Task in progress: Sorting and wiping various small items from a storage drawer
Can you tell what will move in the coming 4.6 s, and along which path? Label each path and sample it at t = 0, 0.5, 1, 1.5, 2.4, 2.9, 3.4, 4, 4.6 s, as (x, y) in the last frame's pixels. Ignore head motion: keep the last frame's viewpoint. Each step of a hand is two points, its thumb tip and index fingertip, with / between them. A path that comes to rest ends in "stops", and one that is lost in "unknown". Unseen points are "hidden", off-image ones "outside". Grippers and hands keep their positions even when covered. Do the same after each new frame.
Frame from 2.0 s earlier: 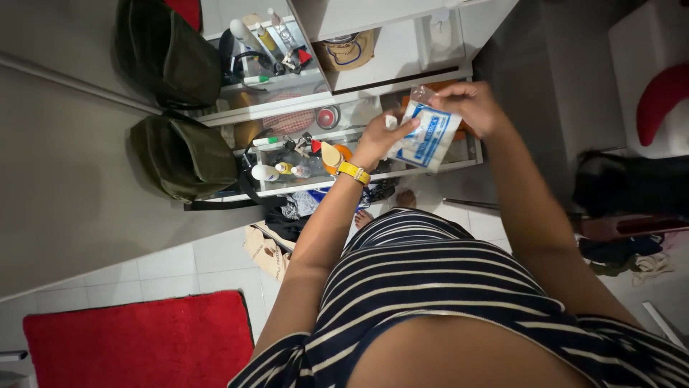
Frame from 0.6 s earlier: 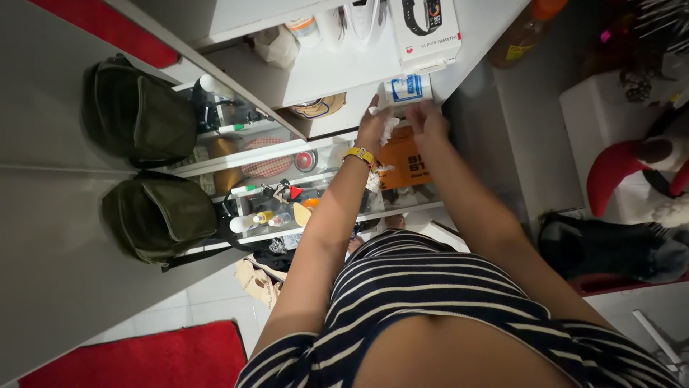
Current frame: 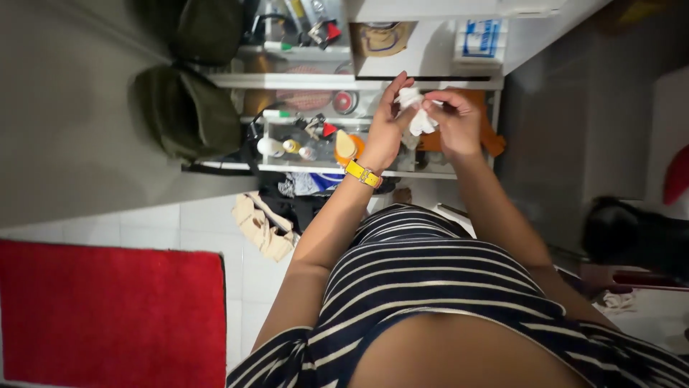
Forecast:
crumpled white wipe: (418, 111) (374, 129) (359, 129) (323, 134) (406, 147) (527, 153) outside (623, 168) (395, 151)
orange pump bottle: (348, 149) (348, 149) (348, 149) (353, 147) (354, 138) (473, 136) (642, 122) (629, 123) (629, 123)
left hand: (417, 107)/(405, 74) (368, 130)/(357, 108) (317, 163)/(315, 142) (346, 171)/(342, 148) (364, 160)/(338, 131) (488, 168)/(485, 121) (650, 170)/outside (613, 147)/(643, 86) (392, 150)/(389, 147)
right hand: (422, 102)/(430, 92) (370, 144)/(373, 121) (359, 135)/(357, 116) (324, 127)/(319, 126) (401, 144)/(404, 139) (525, 159)/(539, 152) outside (618, 176)/(645, 169) (390, 147)/(399, 138)

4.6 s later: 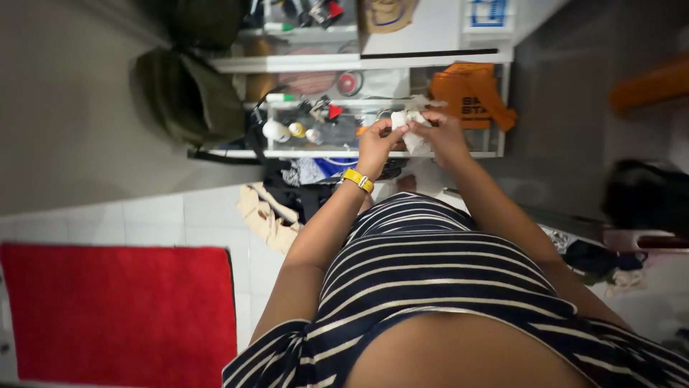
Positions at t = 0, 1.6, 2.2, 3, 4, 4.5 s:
crumpled white wipe: (410, 127) (366, 121) (353, 109) (277, 20) (286, 37) (283, 38)
sliding mirror door: (274, 24) (281, 32) (331, 19) outside (366, 2) (358, 3)
left hand: (407, 126)/(404, 124) (355, 114)/(356, 110) (340, 101)/(342, 98) (275, 18)/(258, 22) (279, 29)/(266, 25) (275, 29)/(248, 8)
right hand: (405, 123)/(414, 114) outside outside (410, 3)/outside (467, 55)/(476, 39) (451, 59)/(469, 27)

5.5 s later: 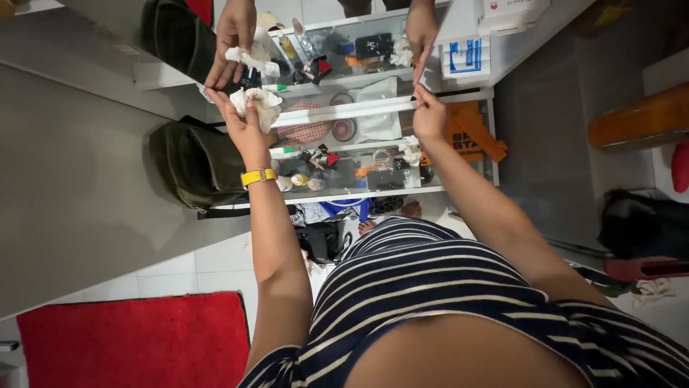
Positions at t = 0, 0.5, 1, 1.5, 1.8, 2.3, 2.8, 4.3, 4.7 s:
blue and white plastic packet: (464, 57) (464, 57) (464, 57) (464, 57) (432, 45) (412, 48) (438, 38) (427, 47) (427, 45)
crumpled white wipe: (257, 107) (245, 114) (266, 123) (311, 133) (315, 134) (318, 144) (329, 144) (332, 152) (329, 145)
sliding mirror door: (312, 48) (290, 61) (262, 47) stops
left hand: (250, 101)/(212, 87) (238, 109)/(212, 91) (260, 119)/(247, 116) (305, 130)/(302, 132) (311, 130)/(307, 134) (313, 140)/(307, 146) (325, 139)/(323, 141) (329, 147)/(325, 152) (328, 143)/(321, 148)
right hand: (418, 104)/(418, 84) (379, 99)/(370, 83) (444, 89)/(448, 74) (468, 78)/(479, 73) (454, 78)/(454, 75) (447, 71)/(391, 75) (448, 68)/(406, 50) (426, 55)/(408, 44) (420, 60)/(405, 38)

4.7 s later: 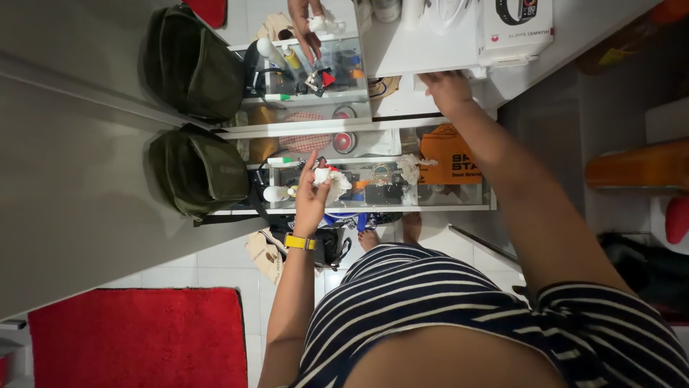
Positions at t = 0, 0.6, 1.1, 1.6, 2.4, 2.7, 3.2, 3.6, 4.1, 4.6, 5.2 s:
crumpled white wipe: (332, 181) (249, 153) (179, 120) (204, 124) (269, 126) (265, 130) (269, 128) (274, 129) (299, 128) (340, 184) (325, 213)
sliding mirror door: (269, 59) (281, 83) (307, 64) (322, 68) (369, 74) (376, 72) (380, 70) (380, 70) (398, 67) (408, 69) (408, 69)
left hand: (330, 179)/(323, 184) (245, 152)/(237, 138) (170, 115)/(170, 122) (193, 117)/(177, 96) (260, 116)/(238, 89) (259, 120)/(230, 88) (262, 118)/(237, 87) (269, 117)/(247, 86) (294, 118)/(283, 93) (339, 178)/(336, 170) (300, 228)/(307, 223)
right hand: (432, 91)/(417, 69) (312, 110)/(311, 98) (228, 130)/(206, 100) (292, 118)/(283, 83) (490, 79)/(483, 74) (501, 75)/(505, 63) (511, 68)/(513, 63) (519, 67)/(519, 61) (464, 135)/(462, 127) (336, 192)/(337, 163) (320, 203)/(320, 195)

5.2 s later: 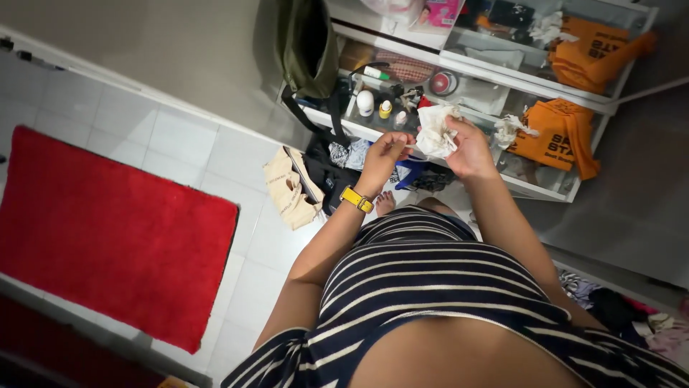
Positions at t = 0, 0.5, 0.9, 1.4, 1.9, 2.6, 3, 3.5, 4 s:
crumpled white wipe: (437, 130) (437, 132) (422, 136) (366, 108) (353, 71) (355, 64) (357, 63) (376, 76) (369, 78)
bunch of scrunchies and small toiletries: outside outside outside outside outside outside (431, 76) (435, 96) (431, 95)
left hand: (404, 136)/(411, 135) (402, 141)/(409, 143) (420, 126)/(427, 133) (367, 94)/(368, 111) (354, 63)/(359, 79) (356, 55)/(368, 65) (367, 47)/(375, 63) (378, 62)/(374, 82) (372, 64)/(387, 74)
right hand: (441, 116)/(439, 111) (435, 130)/(441, 119) (420, 144)/(423, 116) (396, 65)/(405, 41) outside outside (434, 76)/(430, 75) (426, 104)/(431, 92) (420, 115)/(429, 85)

